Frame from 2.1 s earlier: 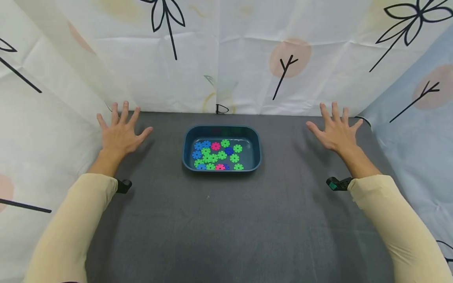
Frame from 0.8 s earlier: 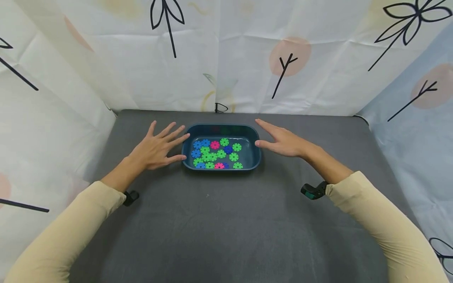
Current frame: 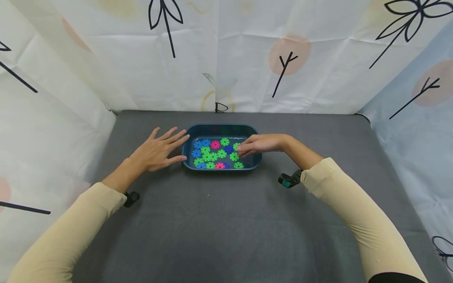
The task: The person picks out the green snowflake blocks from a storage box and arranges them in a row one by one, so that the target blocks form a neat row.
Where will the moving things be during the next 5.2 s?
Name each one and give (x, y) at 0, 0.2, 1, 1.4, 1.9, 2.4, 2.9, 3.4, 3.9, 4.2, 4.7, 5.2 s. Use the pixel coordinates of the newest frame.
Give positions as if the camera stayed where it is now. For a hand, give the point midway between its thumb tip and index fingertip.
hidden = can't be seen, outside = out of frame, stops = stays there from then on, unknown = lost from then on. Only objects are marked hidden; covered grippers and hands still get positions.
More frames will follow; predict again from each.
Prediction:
green snowflake block: (239, 165) (239, 165) hidden hidden hidden (239, 164) (259, 140) (272, 137) (267, 141) stops
right hand: (235, 150) (235, 152) (233, 161) (231, 165) (233, 167) (236, 159) (260, 136) (275, 134) (270, 139) (270, 140) (266, 122) (244, 133)

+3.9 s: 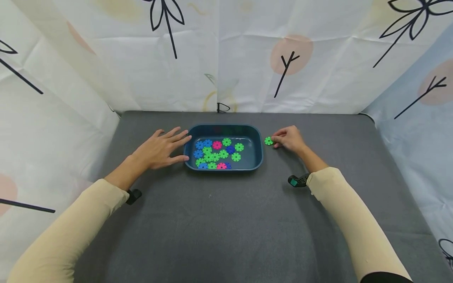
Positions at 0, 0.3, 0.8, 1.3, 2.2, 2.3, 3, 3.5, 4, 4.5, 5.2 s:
green snowflake block: (236, 156) (236, 156) (236, 156) (236, 156) (234, 162) (234, 165) hidden hidden (234, 168) (245, 161) (275, 139)
right hand: (272, 139) (272, 140) (267, 122) (245, 133) (231, 153) (231, 157) (233, 166) (235, 167) (233, 165) (243, 155) (278, 134)

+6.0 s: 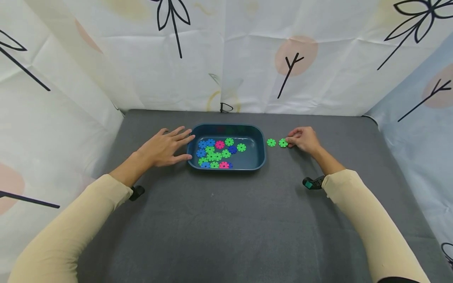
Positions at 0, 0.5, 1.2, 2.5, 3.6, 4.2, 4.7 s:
green snowflake block: (241, 147) (241, 147) (241, 147) (241, 147) (242, 163) hidden hidden
right hand: (287, 139) (287, 139) (284, 137) (243, 133) (239, 152) (238, 161) (236, 164)

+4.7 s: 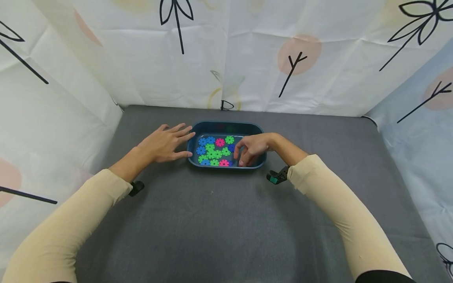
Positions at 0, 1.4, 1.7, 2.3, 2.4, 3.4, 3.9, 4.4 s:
green snowflake block: hidden (261, 147) (277, 139) (295, 140) (294, 140) (289, 143) stops
right hand: (237, 162) (258, 139) (276, 130) (298, 135) (298, 136) (294, 140) (287, 123) (249, 122)

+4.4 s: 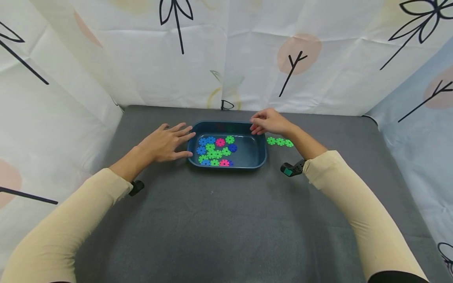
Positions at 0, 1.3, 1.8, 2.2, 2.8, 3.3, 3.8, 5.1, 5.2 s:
green snowflake block: (230, 139) (234, 141) (242, 152) (242, 163) hidden hidden (242, 165) (287, 145) (290, 144)
right hand: (250, 121) (234, 135) (237, 144) (240, 151) (235, 160) (236, 159) (239, 160) (287, 137) (291, 137)

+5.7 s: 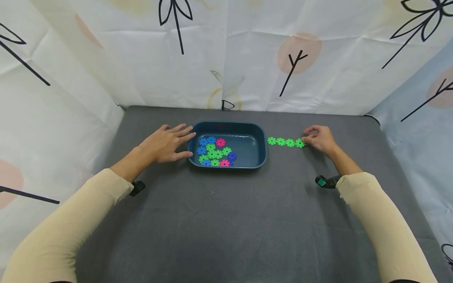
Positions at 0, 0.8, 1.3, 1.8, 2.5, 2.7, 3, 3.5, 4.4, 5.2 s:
green snowflake block: (215, 163) (215, 163) (215, 163) (215, 163) (215, 163) (215, 163) (215, 163) (218, 164) (223, 165) (248, 162)
right hand: (303, 137) (304, 138) (291, 123) (252, 119) (216, 148) (211, 153) (208, 156) (208, 163) (222, 162) (245, 155)

